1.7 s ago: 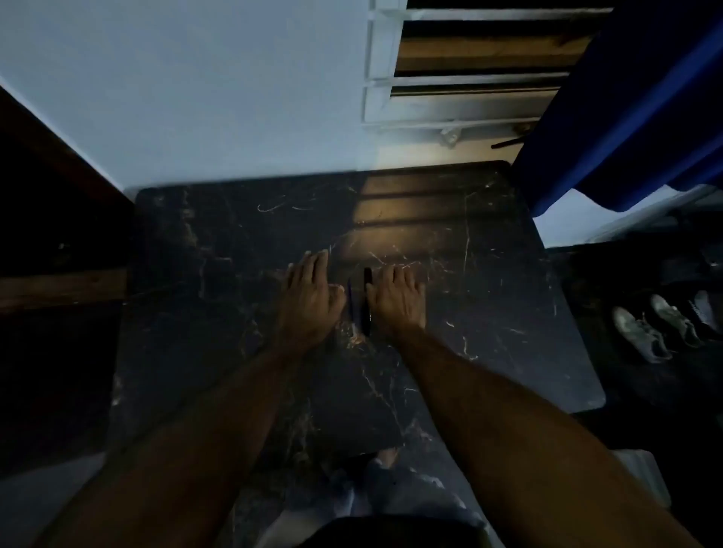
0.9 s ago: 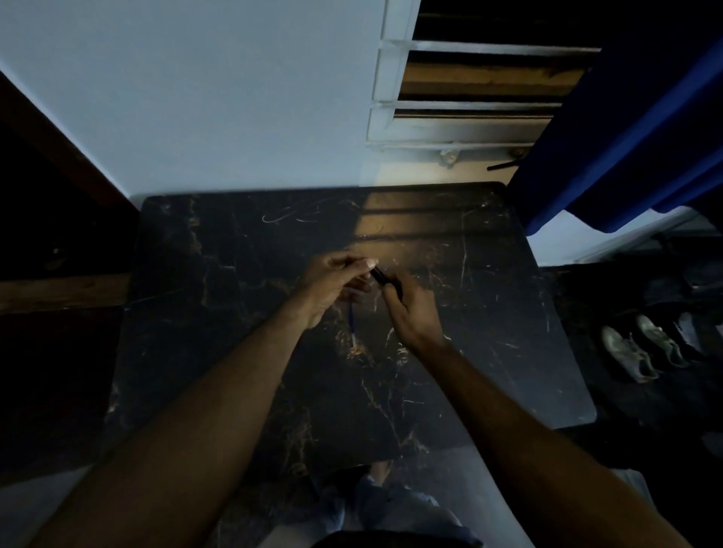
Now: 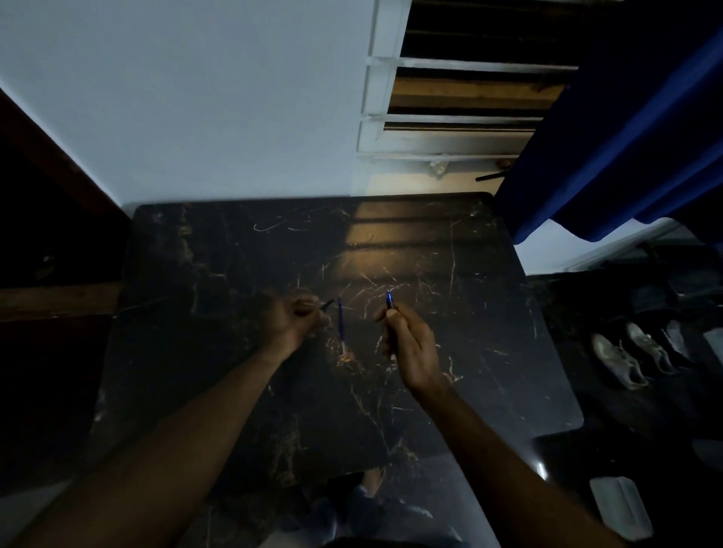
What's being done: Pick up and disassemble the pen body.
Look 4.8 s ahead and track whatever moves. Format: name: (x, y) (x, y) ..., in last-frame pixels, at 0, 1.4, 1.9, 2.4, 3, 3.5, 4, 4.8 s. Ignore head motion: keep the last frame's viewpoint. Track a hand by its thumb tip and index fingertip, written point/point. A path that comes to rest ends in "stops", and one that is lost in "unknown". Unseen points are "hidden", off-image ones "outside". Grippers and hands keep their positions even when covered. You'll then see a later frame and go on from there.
black pen barrel: (392, 331) (397, 308) (393, 291) (403, 294) (391, 305) (389, 309) (393, 317) (407, 322)
dark pen cap with clip: (325, 305) hidden (332, 328) stops
blue-tipped pen grip section: (390, 299) hidden (380, 253) (376, 260) (362, 269) (359, 274) (347, 268) (314, 316)
blue ink cartridge: hidden hidden hidden hidden hidden hidden (368, 292) (384, 293)
left hand: (321, 318)/(316, 306) (383, 269)/(390, 275) (384, 255)/(384, 266) (379, 263)/(385, 266) (371, 266)/(366, 275) (372, 274)/(367, 270) (353, 262)/(350, 277) (318, 323)/(314, 312)
right hand: (394, 308)/(374, 319) (395, 283)/(381, 312) (382, 279)/(373, 293) (395, 282)/(382, 297) (379, 294)/(369, 299) (376, 298)/(367, 293) (381, 307)/(373, 311) (398, 311)/(386, 311)

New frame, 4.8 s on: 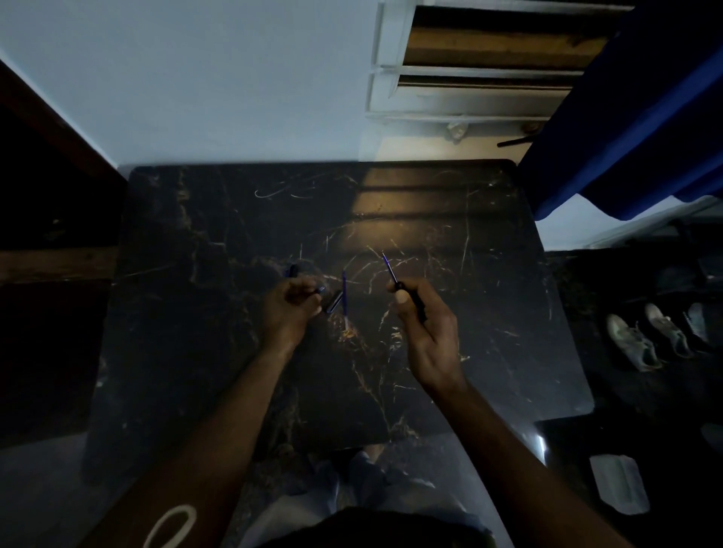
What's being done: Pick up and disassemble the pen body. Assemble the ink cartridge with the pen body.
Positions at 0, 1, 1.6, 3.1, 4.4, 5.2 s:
black pen barrel: (412, 302) (417, 320) (434, 318) (416, 338) (406, 283) (406, 257)
blue-tipped pen grip section: (315, 290) hidden (326, 307) stops
blue ink cartridge: (390, 269) (394, 289) (328, 259) (321, 363) stops
blue ink cartridge: (345, 298) (345, 298) (345, 298) (347, 290) (359, 216) (393, 222)
left hand: (319, 298)/(316, 286) (349, 255)/(356, 249) (246, 223)/(255, 220) (359, 310)/(341, 308) (374, 250)/(368, 251) (402, 226)/(394, 233)
right hand: (404, 290)/(391, 289) (407, 309)/(392, 310) (426, 307)/(408, 309) (403, 328)/(389, 329) (388, 274)/(373, 269) (394, 257)/(392, 237)

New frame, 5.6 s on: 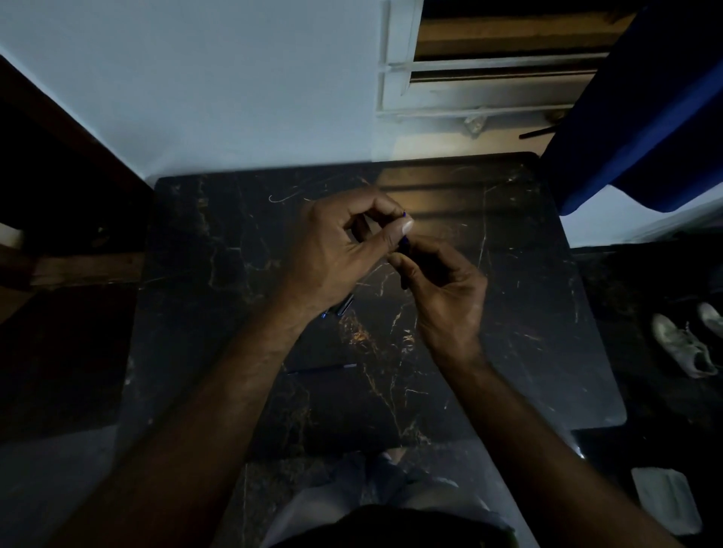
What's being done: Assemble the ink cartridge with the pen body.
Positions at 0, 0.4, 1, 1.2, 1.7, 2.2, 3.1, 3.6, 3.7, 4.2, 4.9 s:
black pen barrel: (406, 262) (404, 268) (405, 301) (409, 302) (418, 272) (420, 274) (419, 241) (406, 243) (411, 252) (425, 258) (423, 241)
blue-tipped pen grip section: (325, 313) (328, 308) (331, 304) (339, 265) (356, 217) (353, 210) (374, 201) (380, 199) (390, 205) (388, 209) (371, 210)
blue ink cartridge: (404, 232) (403, 231) (401, 266) (403, 268) (395, 239) (390, 241) hidden hidden hidden hidden hidden
left hand: (398, 222)/(391, 223) (384, 233)/(387, 216) (331, 307)/(324, 305) (340, 270)/(342, 268) (354, 226)/(361, 211) (347, 212)/(355, 206) (386, 211)/(379, 213) (384, 212)/(391, 211) (391, 219)/(394, 218) (392, 223)/(406, 220) (381, 221)/(393, 211)
right hand: (396, 261)/(402, 239) (397, 265)/(402, 240) (397, 296)/(400, 277) (399, 296)/(403, 276) (400, 275)/(404, 249) (398, 275)/(400, 251) (396, 240)/(410, 225) (405, 235)/(392, 241) (412, 235)/(395, 239) (429, 245)/(421, 250) (444, 237)/(425, 263)

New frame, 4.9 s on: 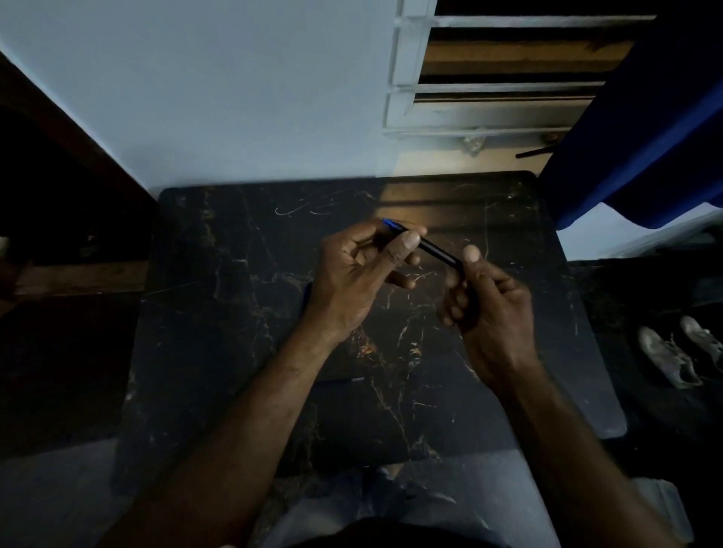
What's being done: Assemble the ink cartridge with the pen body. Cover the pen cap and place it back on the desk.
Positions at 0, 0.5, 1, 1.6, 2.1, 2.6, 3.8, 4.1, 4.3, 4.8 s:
black pen barrel: (446, 259) (444, 266) (416, 226) (436, 252) (430, 278) (443, 254) (420, 252) (411, 254) (409, 251) (418, 269)
dark pen cap with clip: (353, 318) (353, 318) (353, 318) (359, 308) (363, 300) (379, 231) (362, 231) (366, 229) (366, 227) (370, 222)
blue-tipped pen grip section: (398, 228) (397, 234) (357, 204) (394, 223) (393, 252) (406, 236) hidden hidden hidden hidden
left hand: (405, 238)/(418, 229) (404, 247)/(415, 238) (366, 212)/(376, 205) (357, 295)/(357, 289) (361, 295)/(362, 290) (370, 239)/(374, 216) (376, 233)/(389, 242) (374, 221)/(388, 235) (375, 215)/(391, 234) (387, 225)/(388, 217)
right hand: (467, 255)/(447, 280) (463, 252)/(433, 271) (416, 229)/(412, 233) (434, 250)/(426, 264) (430, 279)/(423, 282) (445, 260)/(443, 256) (432, 250)/(428, 249) (422, 254)/(416, 249) (418, 250)/(413, 247) (414, 279)/(402, 286)

